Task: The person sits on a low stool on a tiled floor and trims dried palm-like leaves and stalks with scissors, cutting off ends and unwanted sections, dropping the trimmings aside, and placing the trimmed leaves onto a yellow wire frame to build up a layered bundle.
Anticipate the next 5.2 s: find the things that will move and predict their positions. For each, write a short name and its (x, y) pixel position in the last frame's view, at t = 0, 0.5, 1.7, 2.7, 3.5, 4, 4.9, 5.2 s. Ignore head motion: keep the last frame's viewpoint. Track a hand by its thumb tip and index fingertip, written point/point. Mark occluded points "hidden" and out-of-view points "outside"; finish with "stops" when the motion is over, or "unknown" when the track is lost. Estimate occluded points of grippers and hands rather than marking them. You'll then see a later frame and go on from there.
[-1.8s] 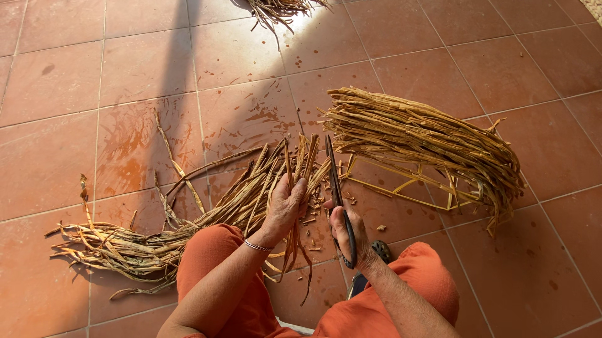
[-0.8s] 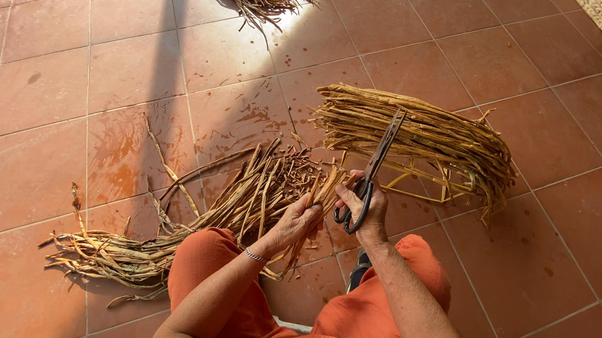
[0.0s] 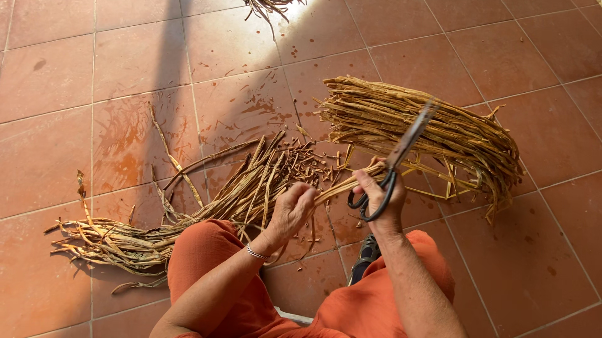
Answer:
large black-handled scissors: (392, 165) (380, 184) (344, 218) (329, 221) (329, 219) (325, 216) (340, 207) (341, 207)
small bunch of dried stalks: (315, 199) (287, 184) (262, 178) (263, 180) (263, 179) (268, 183) (262, 185) (254, 182)
left hand: (316, 194)/(320, 198) (271, 160)/(282, 162) (278, 158)/(284, 157) (274, 166)/(290, 156) (268, 165)/(281, 148) (280, 174)/(292, 157) (273, 167)/(268, 183) (267, 168)/(262, 178)
right hand: (360, 173)/(371, 163) (354, 204)/(359, 189) (339, 233)/(346, 211) (330, 233)/(322, 219) (328, 232)/(321, 219) (325, 229)/(322, 208) (346, 210)/(329, 218) (348, 211)/(329, 218)

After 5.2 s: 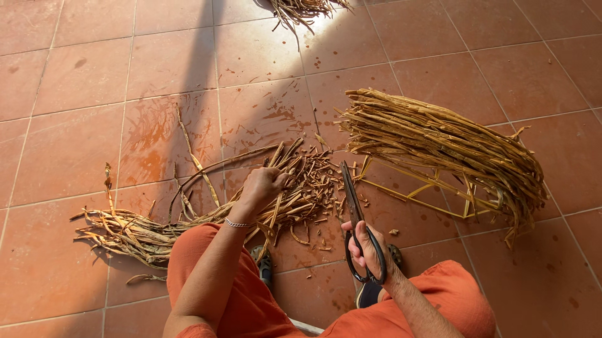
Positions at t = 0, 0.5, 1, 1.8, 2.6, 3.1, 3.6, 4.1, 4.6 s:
large black-handled scissors: (357, 219) (344, 229) (346, 222) (347, 220) (347, 218) (348, 218) (332, 233) (346, 216) (354, 216)
small bunch of dried stalks: (271, 188) (261, 172) (256, 184) (238, 192) (229, 191) (231, 186) (237, 186) (242, 195) (247, 194)
left hand: (285, 175)/(279, 184) (275, 162)/(283, 155) (269, 173)/(279, 167) (253, 190)/(263, 185) (239, 185)/(249, 179) (241, 179)/(251, 173) (249, 178)/(258, 168) (261, 194)/(271, 187) (260, 191)/(269, 184)
right hand: (364, 223)/(344, 229) (358, 232)/(332, 231) (366, 221)/(329, 221) (361, 224)/(332, 219) (359, 221)/(333, 226) (364, 221)/(334, 223) (356, 232)/(315, 238) (366, 219)/(326, 217) (364, 217)/(341, 226)

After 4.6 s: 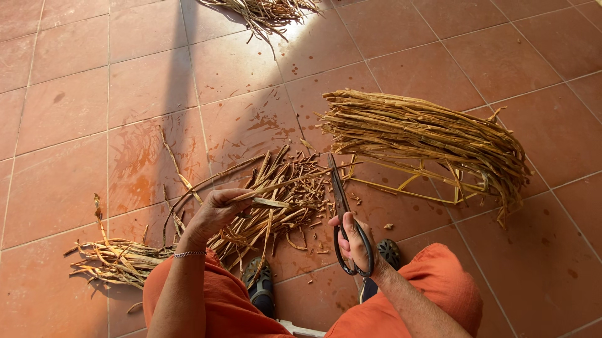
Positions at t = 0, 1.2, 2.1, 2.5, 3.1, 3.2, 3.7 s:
large black-handled scissors: (343, 214) (363, 198) (538, 191) outside (538, 187) (530, 193) (542, 216)
small bunch of dried stalks: (235, 205) (321, 213) (417, 200) (496, 176) (421, 127) stops
left hand: (248, 200)/(256, 193) (327, 208)/(337, 196) (321, 236)/(320, 230) (371, 169)/(371, 163) (358, 131)/(368, 125) (355, 128)/(364, 121) (304, 144)/(306, 134)
right hand: (352, 213)/(332, 225) (336, 211)/(345, 193) (484, 182)/(511, 177) (596, 188)/outside (528, 175)/(524, 184) (518, 186)/(515, 193) (549, 227)/(514, 221)

